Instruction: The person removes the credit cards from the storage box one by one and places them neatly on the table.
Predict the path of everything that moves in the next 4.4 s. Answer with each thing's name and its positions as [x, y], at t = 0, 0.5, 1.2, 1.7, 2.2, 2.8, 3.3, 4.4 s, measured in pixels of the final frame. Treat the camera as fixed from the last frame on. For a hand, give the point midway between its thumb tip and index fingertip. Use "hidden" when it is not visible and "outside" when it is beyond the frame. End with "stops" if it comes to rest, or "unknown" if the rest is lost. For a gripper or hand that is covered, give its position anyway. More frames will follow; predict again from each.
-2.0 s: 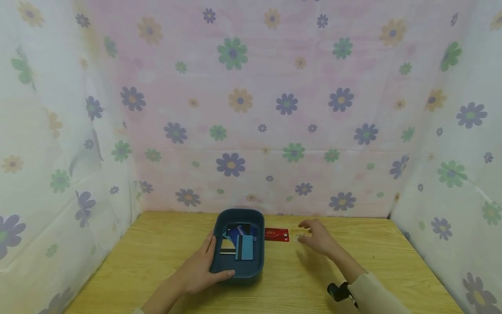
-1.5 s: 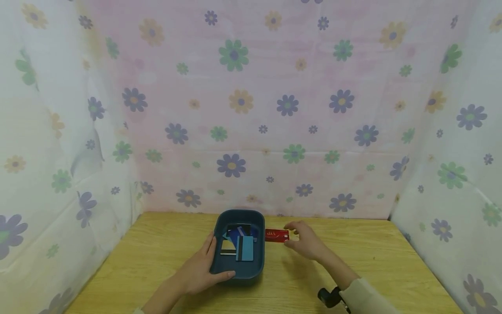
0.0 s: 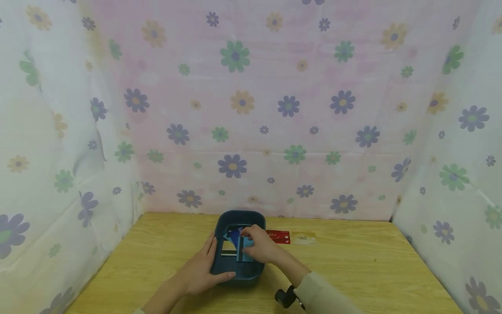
light blue card with black stripe: [244, 249] [241, 247] [237, 249] [238, 253] [240, 252] [244, 250] [250, 245] [270, 238]
right hand: [235, 243] [235, 240] [235, 246] [235, 241] [235, 241] [241, 238] [249, 233] [271, 230]

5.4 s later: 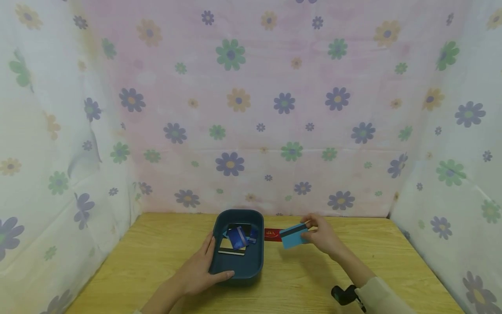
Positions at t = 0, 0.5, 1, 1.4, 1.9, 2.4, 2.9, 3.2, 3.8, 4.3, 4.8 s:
light blue card with black stripe: [295, 236] [306, 235] [318, 237] [327, 237] stops
right hand: [296, 229] [306, 230] [318, 230] [328, 230] [332, 229] [331, 229] [331, 229] [331, 230] [328, 230] [329, 230] [320, 225]

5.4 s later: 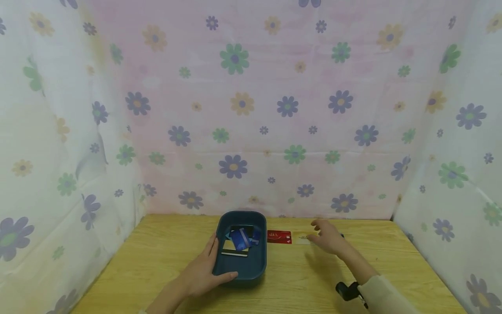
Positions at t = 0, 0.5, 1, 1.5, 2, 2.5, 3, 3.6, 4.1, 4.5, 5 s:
right hand: [304, 231] [288, 236] [275, 239] [259, 243] [247, 246] [235, 247] [231, 240] [236, 242] [237, 243] [236, 240] [234, 236]

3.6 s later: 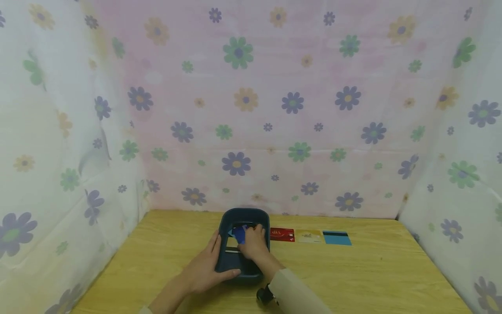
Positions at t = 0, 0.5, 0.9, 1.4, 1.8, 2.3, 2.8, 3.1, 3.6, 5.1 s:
dark blue card with silver stripe: [241, 235] [241, 235] [238, 236] [238, 235] [236, 236] [234, 237] [235, 237] [235, 235] [240, 234] [277, 238]
right hand: [239, 239] [240, 241] [238, 238] [236, 234] [239, 231] [238, 231] [238, 230] [237, 229] [242, 228] [279, 234]

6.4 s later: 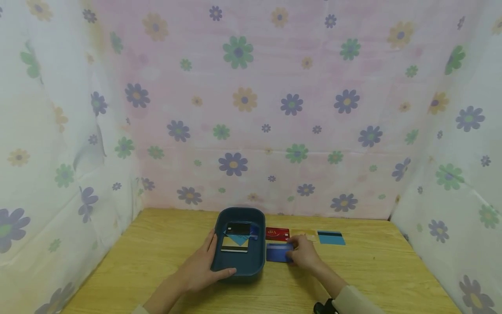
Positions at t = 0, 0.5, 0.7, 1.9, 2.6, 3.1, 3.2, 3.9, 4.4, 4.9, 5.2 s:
right hand: [282, 249] [279, 247] [278, 249] [277, 250] [276, 248] [278, 244] [278, 243] [260, 237] [239, 236] [233, 227] [233, 228]

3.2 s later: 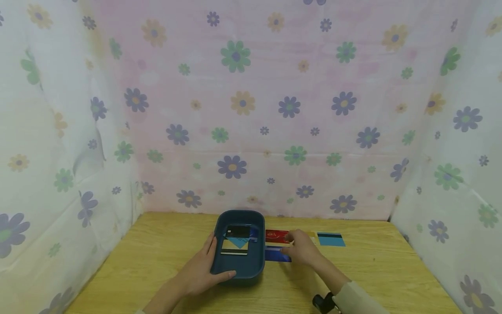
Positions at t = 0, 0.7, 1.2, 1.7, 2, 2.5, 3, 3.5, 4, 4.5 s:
right hand: [277, 245] [259, 239] [238, 239] [232, 229] [233, 230] [235, 233] [233, 239] stops

